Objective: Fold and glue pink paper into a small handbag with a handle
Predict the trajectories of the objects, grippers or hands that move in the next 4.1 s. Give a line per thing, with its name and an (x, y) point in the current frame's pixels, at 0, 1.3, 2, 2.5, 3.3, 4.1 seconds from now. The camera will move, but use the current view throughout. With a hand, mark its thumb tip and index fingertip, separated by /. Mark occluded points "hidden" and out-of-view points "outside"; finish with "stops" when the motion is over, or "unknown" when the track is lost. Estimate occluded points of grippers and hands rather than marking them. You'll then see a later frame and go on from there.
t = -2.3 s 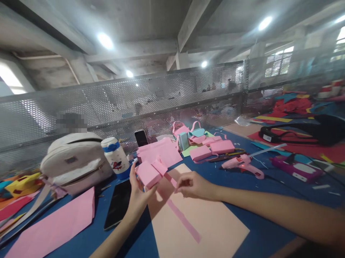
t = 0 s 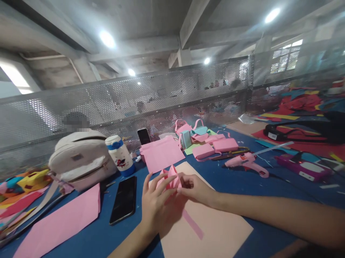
pink paper handbag: (170, 181) (174, 181) (174, 183) (174, 181) (179, 189) (176, 190)
left hand: (174, 188)/(178, 191) (175, 193)/(178, 195) (165, 185)/(167, 191) (165, 185)/(168, 189) (168, 182)/(173, 187) (173, 193)/(170, 163)
right hand: (176, 190)/(179, 192) (178, 190)/(175, 183) (189, 163)/(186, 161) (179, 187)/(178, 189) (174, 183)/(171, 183) (179, 173)/(180, 172)

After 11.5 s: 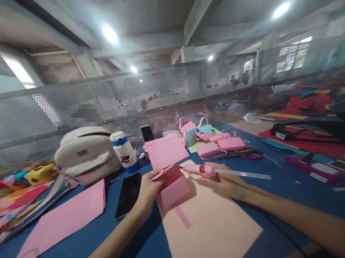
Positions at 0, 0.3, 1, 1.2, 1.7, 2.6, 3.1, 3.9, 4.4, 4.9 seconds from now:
pink hot glue gun: hidden (204, 171) (203, 165) (203, 166) (203, 165) (203, 165) (204, 164) (203, 164) (208, 155) (228, 158)

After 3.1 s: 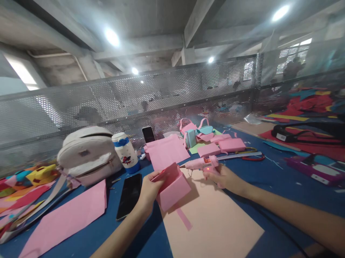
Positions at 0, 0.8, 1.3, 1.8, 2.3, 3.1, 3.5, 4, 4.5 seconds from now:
pink paper handbag: (172, 186) (172, 187) (173, 188) (173, 185) (175, 188) (178, 193) stops
pink hot glue gun: (205, 165) (204, 165) (209, 155) (229, 159) (246, 161) stops
left hand: (170, 177)/(170, 173) (170, 178)/(170, 174) (170, 180)/(171, 175) (170, 175)/(168, 171) (173, 177)/(172, 174) (175, 183)/(175, 182) (173, 185)/(176, 182) (176, 185)/(178, 183) (175, 187)/(179, 184)
right hand: (202, 173)/(204, 178) (201, 172)/(205, 179) (204, 165)/(205, 173) unknown

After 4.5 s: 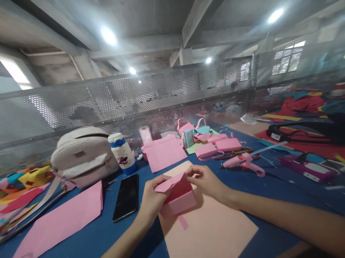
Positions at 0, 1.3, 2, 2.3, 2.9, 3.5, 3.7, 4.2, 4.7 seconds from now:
pink paper handbag: (177, 194) (174, 192) (177, 202) (177, 203) (178, 202) (179, 202) (180, 202) stops
left hand: (172, 187)/(176, 184) (171, 183)/(171, 180) (179, 185)/(177, 177) (179, 185)/(178, 177) (179, 186)/(178, 180) (179, 188)/(179, 183) (177, 190)/(179, 186) (176, 193)/(182, 189) (177, 193)/(183, 191)
right hand: (185, 179)/(185, 179) (187, 171)/(185, 173) (190, 177)/(191, 181) (191, 180)/(185, 183) (191, 180)/(186, 183) (189, 179)/(190, 183) (188, 183)/(191, 184) (193, 186)/(193, 186) (192, 186)/(192, 186)

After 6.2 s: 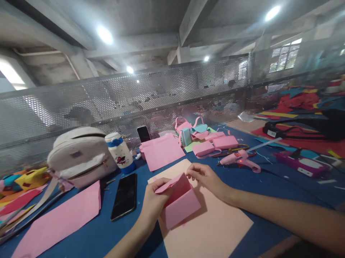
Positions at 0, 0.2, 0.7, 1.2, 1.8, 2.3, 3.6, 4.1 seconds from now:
right hand: (186, 171)/(190, 178) (186, 173)/(190, 179) (185, 175)/(188, 180) (187, 182)/(188, 184) (184, 179)/(189, 184) stops

